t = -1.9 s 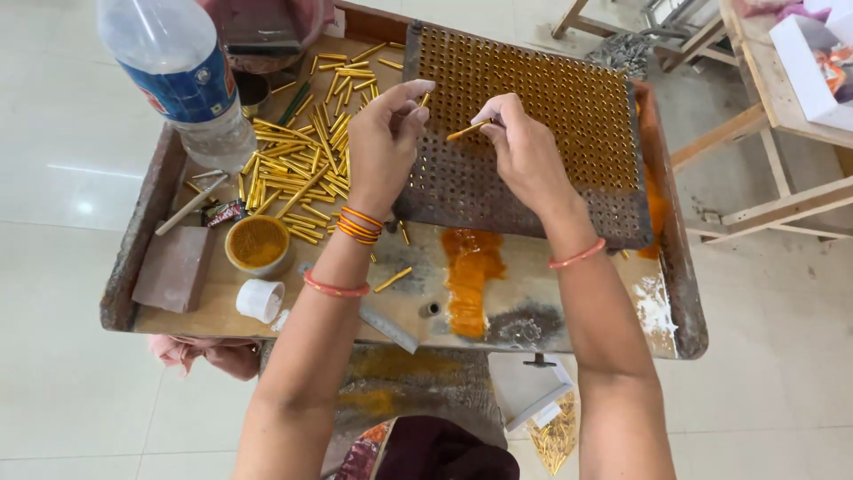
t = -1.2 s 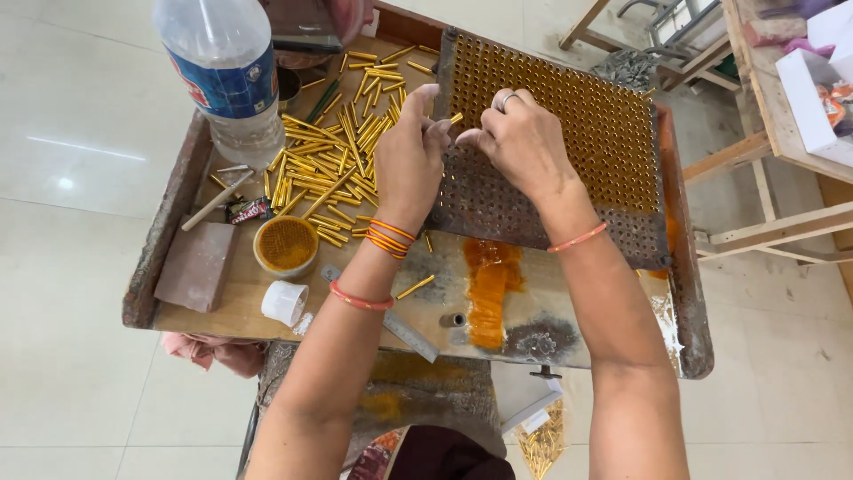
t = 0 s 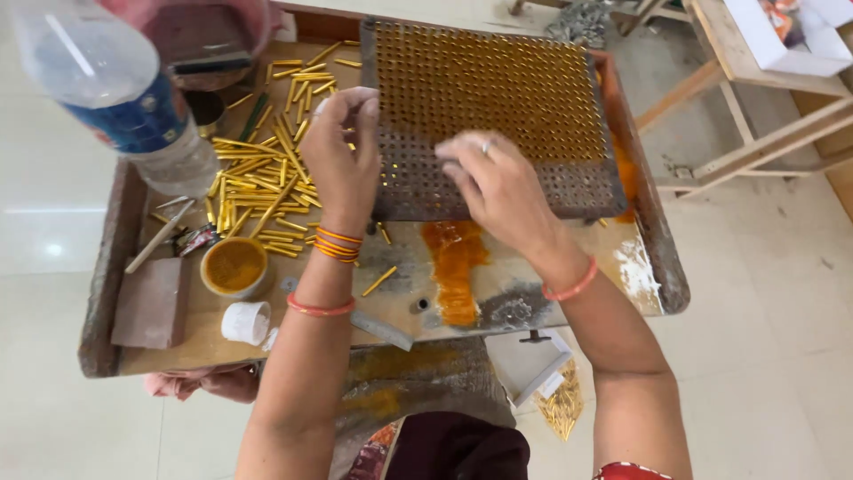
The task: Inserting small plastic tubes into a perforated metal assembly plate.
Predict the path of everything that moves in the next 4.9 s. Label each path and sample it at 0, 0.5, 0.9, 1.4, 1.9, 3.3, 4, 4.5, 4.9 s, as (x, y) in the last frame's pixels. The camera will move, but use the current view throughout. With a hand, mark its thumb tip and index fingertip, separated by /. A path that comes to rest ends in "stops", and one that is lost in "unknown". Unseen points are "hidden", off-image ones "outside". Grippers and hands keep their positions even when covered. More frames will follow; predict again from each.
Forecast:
bunch of gold tubes: hidden hidden hidden hidden (547, 240) (599, 259) (403, 124) stops
gold tube: hidden hidden hidden hidden hidden hidden hidden (513, 205) (478, 136)
left hand: (370, 101)/(369, 98) (376, 93)/(379, 94) (381, 93)/(385, 93) (404, 96)/(406, 101) (567, 287)/(525, 239) (575, 252)/(576, 240) (406, 110)/(413, 122) (410, 122)/(419, 130) (419, 128)/(409, 138)
right hand: (451, 170)/(440, 155) (533, 233)/(540, 199) (517, 189)/(530, 169) (522, 250)/(535, 215) (595, 258)/(589, 238) (634, 265)/(631, 253) (547, 299)/(537, 280) (533, 206)/(517, 188) (497, 127)/(498, 119)

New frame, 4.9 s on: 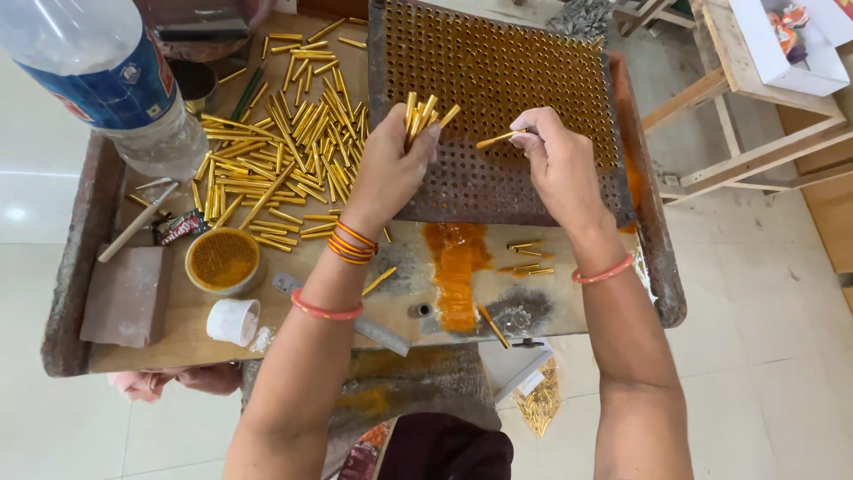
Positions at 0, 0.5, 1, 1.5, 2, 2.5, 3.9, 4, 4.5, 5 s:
bunch of gold tubes: (421, 119) (435, 126) (431, 119) (444, 126) (429, 116) (434, 113) (436, 127) (437, 126) (400, 113) (402, 113)
gold tube: hidden (460, 131) (500, 146) hidden hidden hidden hidden hidden hidden hidden
gold tube: hidden hidden hidden (465, 151) (484, 136) hidden hidden hidden hidden hidden
gold tube: hidden hidden hidden hidden hidden hidden (459, 145) (461, 148) (476, 136) (467, 133)
left hand: (437, 126)/(425, 135) (447, 136)/(426, 140) (442, 129)/(430, 132) (457, 141)/(443, 143) (436, 124)/(417, 135) (445, 127)/(427, 130) (449, 136)/(433, 145) (448, 136)/(435, 145) (411, 109)/(407, 126) (417, 113)/(409, 128)
right hand: (518, 131)/(520, 122) (469, 133)/(481, 110) (521, 143)/(523, 128) (472, 156)/(466, 143) (506, 129)/(504, 118) (451, 146)/(446, 136) (467, 147)/(462, 119) (481, 139)/(477, 135) (498, 112)/(497, 116) (478, 117)/(489, 110)

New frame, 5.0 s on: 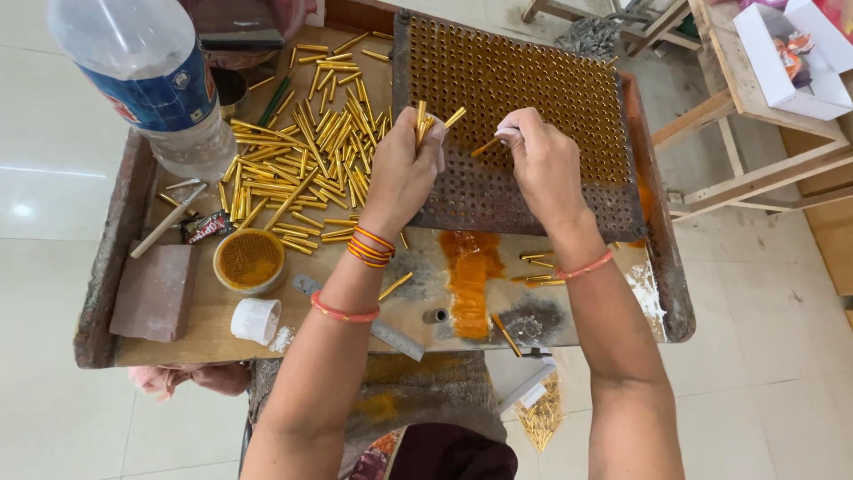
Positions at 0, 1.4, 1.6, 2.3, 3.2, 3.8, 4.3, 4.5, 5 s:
bunch of gold tubes: (425, 124) (440, 132) (417, 122) (422, 125) (402, 131) hidden hidden hidden hidden
gold tube: hidden hidden hidden hidden hidden hidden (411, 178) (414, 164) (420, 139)
left hand: (440, 125)/(431, 139) (456, 136)/(443, 148) (426, 120)/(421, 115) (436, 122)/(422, 131) (427, 118)/(404, 117) (445, 135)/(443, 118) (411, 118)/(394, 78) (413, 111)/(385, 67) (413, 96)/(391, 44)
right hand: (498, 130)/(509, 124) (488, 145)/(485, 137) (505, 135)/(508, 125) (495, 141)/(497, 130) (492, 132)/(493, 123) (458, 152)/(456, 118) (491, 150)/(491, 136) (456, 159)/(479, 148) (422, 142)/(432, 85)

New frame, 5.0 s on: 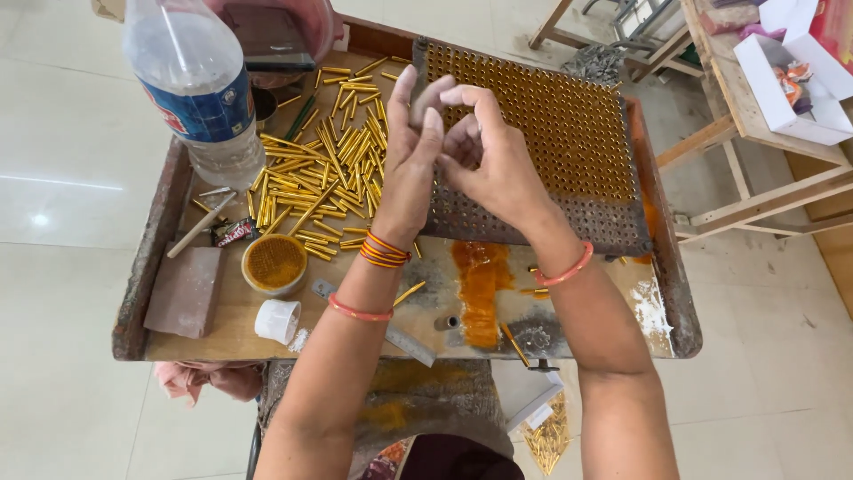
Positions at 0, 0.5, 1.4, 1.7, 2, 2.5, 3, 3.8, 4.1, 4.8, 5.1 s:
gold tube: (435, 154) (442, 129) hidden hidden hidden hidden hidden hidden hidden hidden hidden
gold tube: (514, 344) (514, 344) (514, 344) (510, 333) (506, 322) (528, 254) hidden hidden hidden hidden hidden
small bunch of orange-tipped gold tubes: (537, 283) (537, 283) (558, 281) (565, 283) (553, 280) (554, 274) (575, 268) (446, 157) (437, 153) (399, 147) (403, 154)
left hand: (432, 114)/(412, 67) (347, 99)/(347, 68) (553, 277)/(569, 264) (538, 359)/(541, 344) (549, 368)/(550, 355) (521, 266)/(545, 236) (506, 276)/(514, 254) (437, 138)/(449, 129) (442, 135)/(453, 127) (389, 124)/(406, 119) (400, 128)/(416, 131)
right hand: (439, 157)/(450, 105) (457, 120)/(457, 110) (570, 285)/(565, 272) (567, 299)/(559, 253) (568, 291)/(555, 268) (561, 286)/(556, 267) (573, 272)/(574, 250) (481, 145)/(475, 136) (461, 154)/(454, 126) (489, 139)/(491, 128) (471, 139)/(479, 130)

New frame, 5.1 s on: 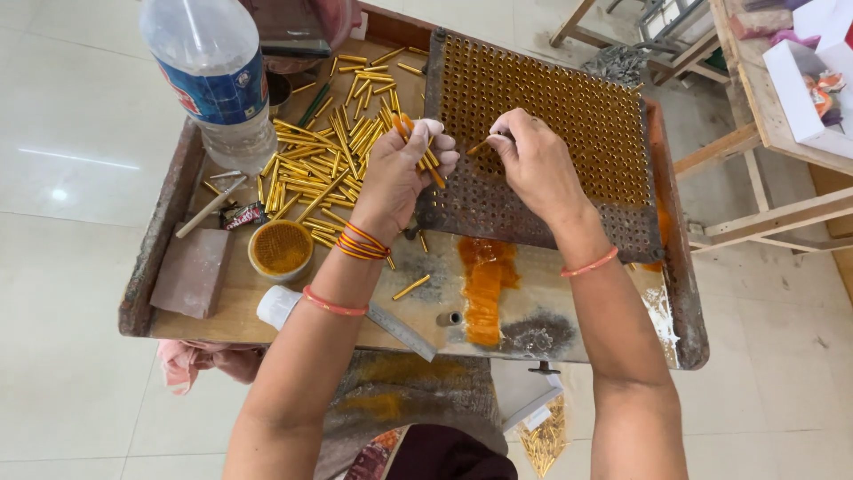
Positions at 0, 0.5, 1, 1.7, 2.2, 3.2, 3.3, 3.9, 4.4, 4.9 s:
small bunch of orange-tipped gold tubes: (420, 149) (443, 164) (421, 147) (415, 143) (416, 140) (420, 133) (425, 134) (416, 116) hidden hidden
gold tube: hidden hidden hidden hidden hidden hidden hidden hidden (450, 137) (483, 151)
left hand: (418, 122)/(435, 126) (455, 142)/(471, 154) (426, 130)/(436, 126) (421, 128)/(425, 114) (424, 126)/(428, 118) (432, 128)/(446, 127) (437, 130)/(455, 128) (418, 125)/(424, 112) (443, 129)/(437, 130) (428, 115)/(424, 104)
right hand: (491, 138)/(500, 128) (490, 139)/(482, 129) (503, 144)/(504, 134) (506, 145)/(511, 134) (469, 155)/(493, 144) (509, 158)/(509, 147) (500, 160)/(506, 148) (499, 136)/(502, 125) (467, 145)/(488, 137) (502, 146)/(504, 134)

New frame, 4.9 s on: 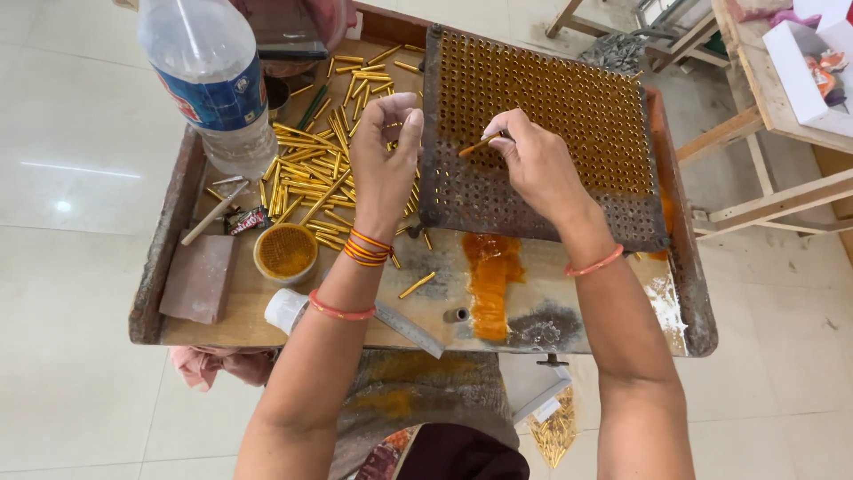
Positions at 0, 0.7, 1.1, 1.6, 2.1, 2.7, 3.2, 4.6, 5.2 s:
gold tube: hidden hidden hidden hidden hidden (622, 278) (547, 209) hidden hidden
gold tube: hidden hidden hidden hidden hidden hidden (493, 191) (440, 133) hidden
left hand: (418, 113)/(414, 102) (429, 124)/(426, 113) (554, 190)/(558, 176) (563, 278)/(568, 251) (551, 299)/(557, 277) (598, 275)/(602, 282) (490, 177)/(507, 171) (398, 138)/(372, 102) (416, 141)/(405, 133)
right hand: (494, 141)/(496, 129) (503, 199)/(503, 179) (646, 277)/(649, 269) (657, 244)/(666, 245) (638, 231)/(647, 224) (640, 302)/(638, 303) (562, 225)/(555, 210) (458, 132)/(454, 117) (430, 136)/(454, 127)

